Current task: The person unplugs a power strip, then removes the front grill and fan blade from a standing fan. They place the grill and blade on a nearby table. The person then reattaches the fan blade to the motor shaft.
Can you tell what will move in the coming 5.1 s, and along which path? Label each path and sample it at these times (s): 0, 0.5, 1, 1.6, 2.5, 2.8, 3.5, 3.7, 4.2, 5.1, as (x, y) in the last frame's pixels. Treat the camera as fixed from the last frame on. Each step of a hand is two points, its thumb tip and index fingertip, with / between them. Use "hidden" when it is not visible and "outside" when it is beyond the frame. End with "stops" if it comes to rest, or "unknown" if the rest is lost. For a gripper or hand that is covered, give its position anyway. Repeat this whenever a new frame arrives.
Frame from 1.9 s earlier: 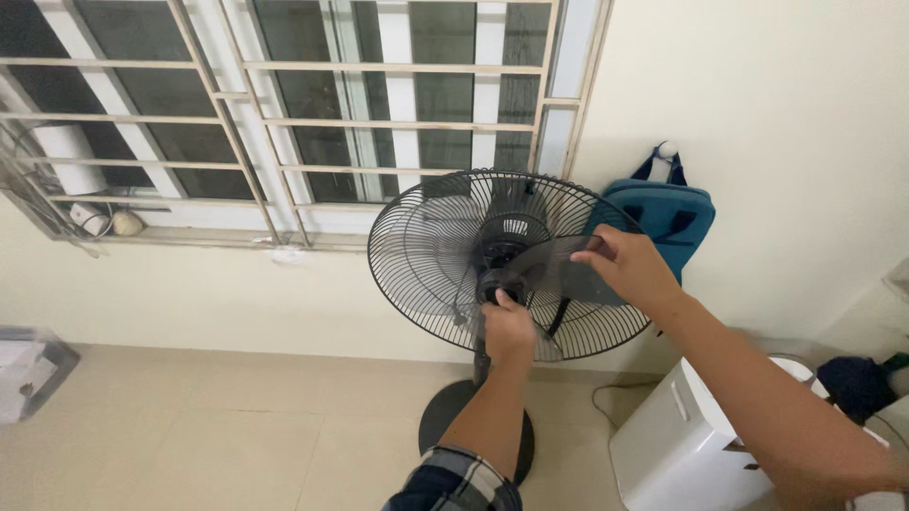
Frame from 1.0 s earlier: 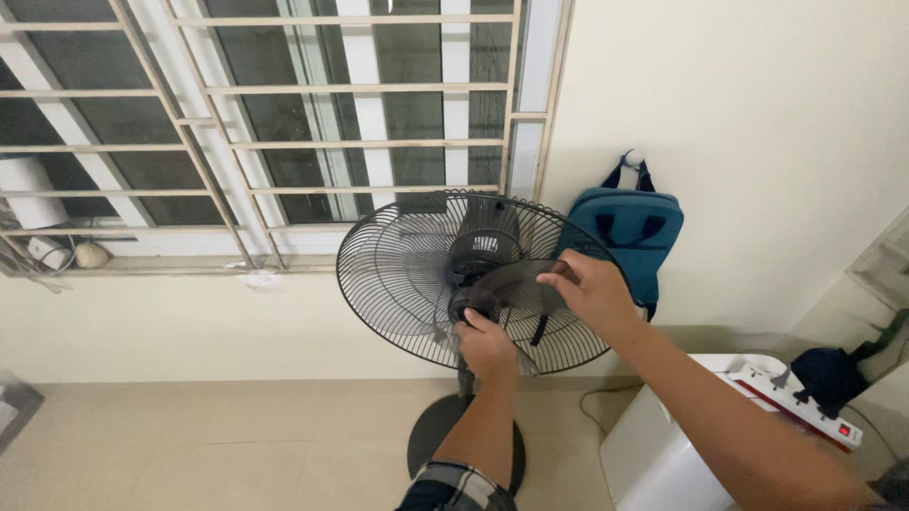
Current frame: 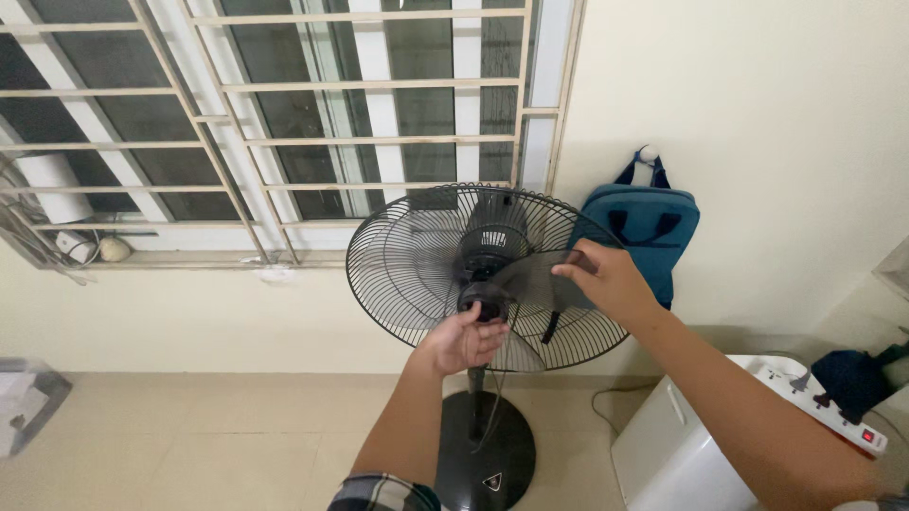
left hand: (475, 304)/(501, 324) (481, 307)/(494, 327) (488, 305)/(487, 328) (488, 309)/(490, 323) (490, 310)/(488, 330) (491, 321)/(462, 322) (447, 266)/(458, 240) (446, 274)/(453, 247) (467, 318)/(498, 292) (506, 297)/(514, 288)
right hand: (555, 271)/(571, 268) (557, 273)/(572, 270) (551, 276)/(568, 273) (552, 274)/(564, 269) (543, 267)/(558, 262) (549, 267)/(566, 236) (488, 316)/(463, 333) (487, 315)/(463, 327) (487, 313)/(465, 323) (489, 313)/(472, 325)

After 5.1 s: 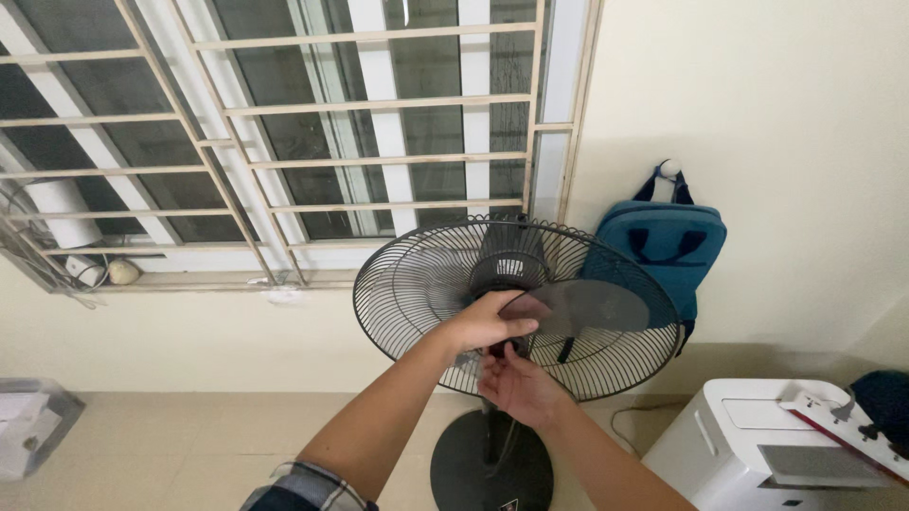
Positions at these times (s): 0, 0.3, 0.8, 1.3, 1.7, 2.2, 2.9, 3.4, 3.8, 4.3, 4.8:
left hand: (527, 326)/(536, 314) (520, 314)/(539, 305) (527, 328)/(525, 301) (492, 339)/(506, 366) (499, 334)/(525, 352) (507, 333)/(510, 353) (510, 339)/(509, 360) (497, 340)/(512, 353) (490, 342)/(500, 347) (490, 342)/(510, 341) (487, 342)/(509, 343)
right hand: (509, 340)/(490, 353) (505, 339)/(490, 351) (505, 364)/(502, 364) (552, 327)/(547, 276) (569, 327)/(564, 310) (567, 328)/(555, 320) (556, 324)/(548, 316) (562, 330)/(553, 322) (567, 330)/(557, 321) (571, 328)/(562, 320) (572, 325)/(560, 306)

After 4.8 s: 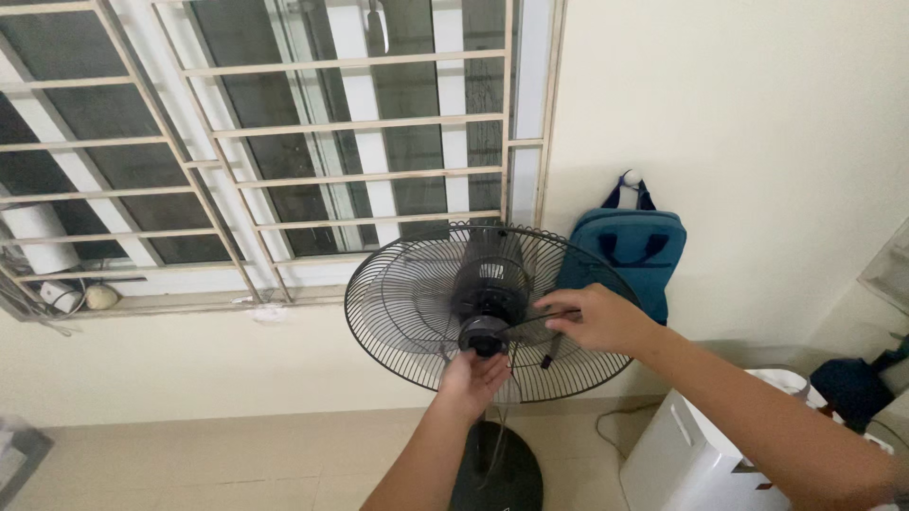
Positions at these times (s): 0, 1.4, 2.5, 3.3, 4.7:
left hand: (471, 351)/(492, 351) (468, 342)/(478, 338) (467, 338)/(483, 343) (489, 342)/(460, 343) (487, 344)/(463, 345)
right hand: (548, 324)/(536, 308) (555, 328)/(554, 314) stops

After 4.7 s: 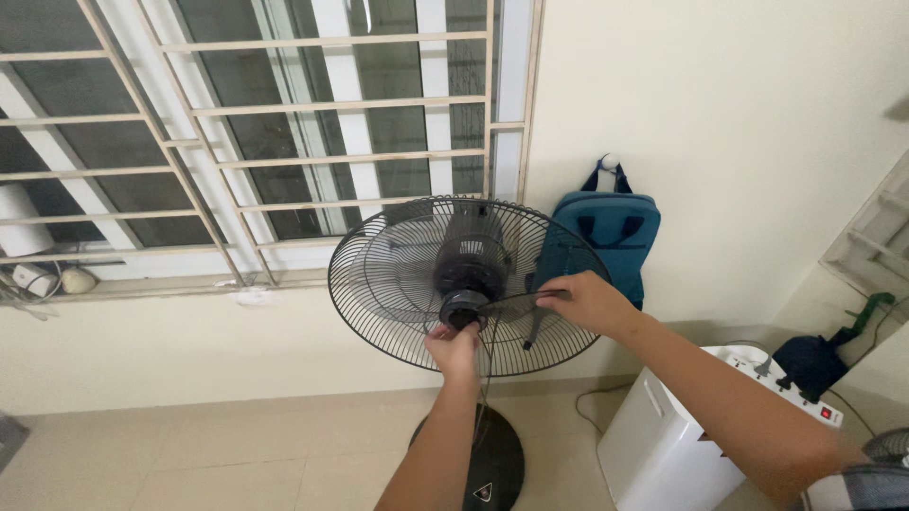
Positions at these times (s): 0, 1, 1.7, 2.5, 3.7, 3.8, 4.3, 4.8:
black round blade lock knob: (462, 318) (467, 317) (466, 318) (473, 310) (540, 298) (554, 303) (619, 311) (821, 382)
left hand: (472, 324)/(448, 325) (466, 317)/(461, 320) (469, 323)/(455, 322) (455, 311)/(469, 301) (541, 314)/(532, 272) (556, 322)/(549, 275) (608, 326)/(604, 275) (766, 347)/(774, 306)
right hand: (540, 303)/(541, 294) (542, 301)/(541, 294) (541, 301)/(542, 293) (540, 305)/(538, 295) (590, 299)/(574, 284) (589, 299)/(566, 296) (651, 315)/(623, 314) (862, 392)/(814, 380)

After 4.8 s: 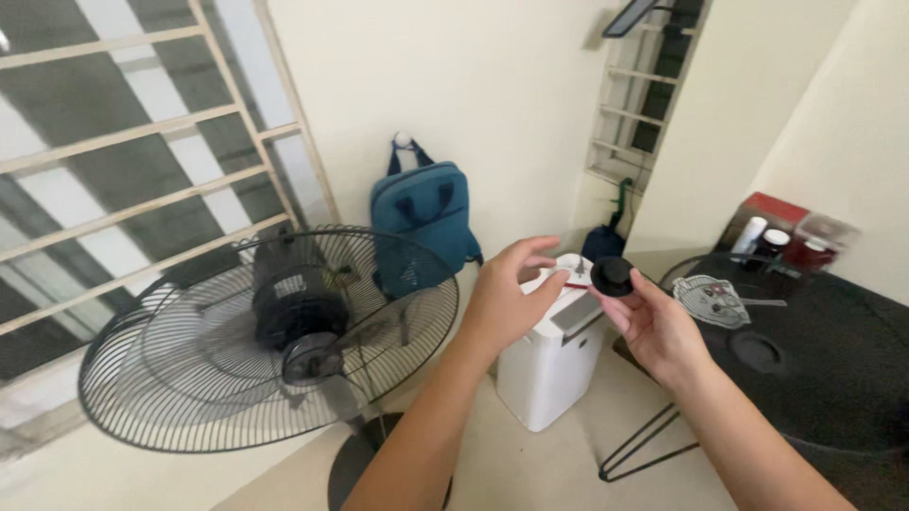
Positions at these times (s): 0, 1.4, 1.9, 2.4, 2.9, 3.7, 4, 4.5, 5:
black round blade lock knob: (612, 275) (901, 379) (837, 366) (813, 389) (796, 413) hidden hidden hidden hidden
left hand: (564, 275)/(557, 238) (847, 278)/(836, 262) (864, 276)/(849, 266) (862, 299)/(847, 289) (842, 290)/(830, 284) (760, 258)/(742, 239) (649, 252)/(631, 228) (476, 307)/(455, 285) (334, 349)/(309, 330)
right hand: (637, 271)/(608, 275) outside (854, 363)/(841, 371) (831, 391)/(820, 397) (812, 410)/(802, 419) (761, 302)/(772, 298) (651, 274)/(661, 263) (501, 293)/(507, 274) (444, 300)/(462, 267)

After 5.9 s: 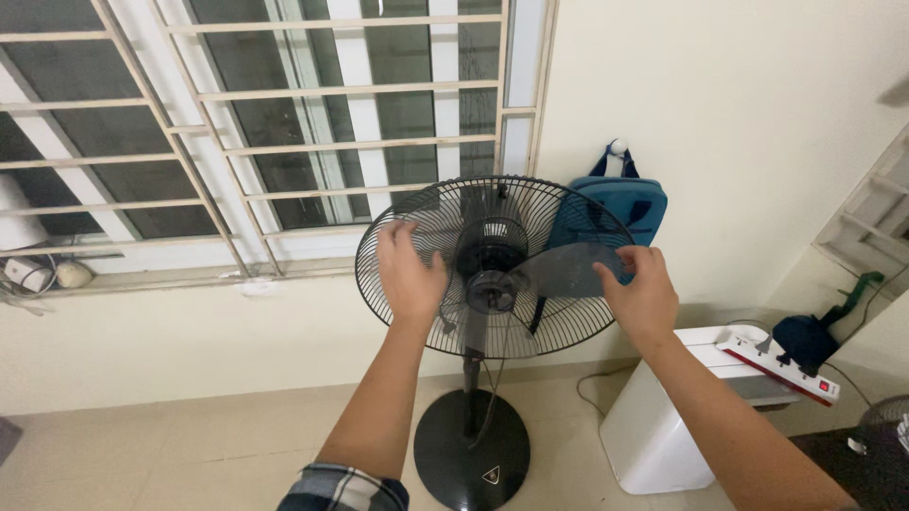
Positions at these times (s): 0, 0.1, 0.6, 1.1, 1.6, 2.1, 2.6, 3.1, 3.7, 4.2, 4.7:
left hand: (437, 254)/(413, 223) (429, 250)/(398, 219) (410, 252)/(378, 233) (393, 255)/(382, 251) (396, 264)/(383, 263) (397, 265)/(383, 263) (456, 281)/(429, 210) (489, 319)/(446, 303) (490, 291)/(438, 282) (499, 298)/(460, 279) (494, 307)/(472, 283)
right hand: (598, 268)/(621, 256) (599, 267)/(622, 256) (594, 273)/(613, 257) (602, 274)/(609, 268) (605, 275)/(606, 271) (603, 275)/(605, 270) (558, 281)/(561, 264) (531, 309)/(532, 285) (504, 298)/(513, 277) (501, 297)/(514, 282) (502, 300)/(513, 289)

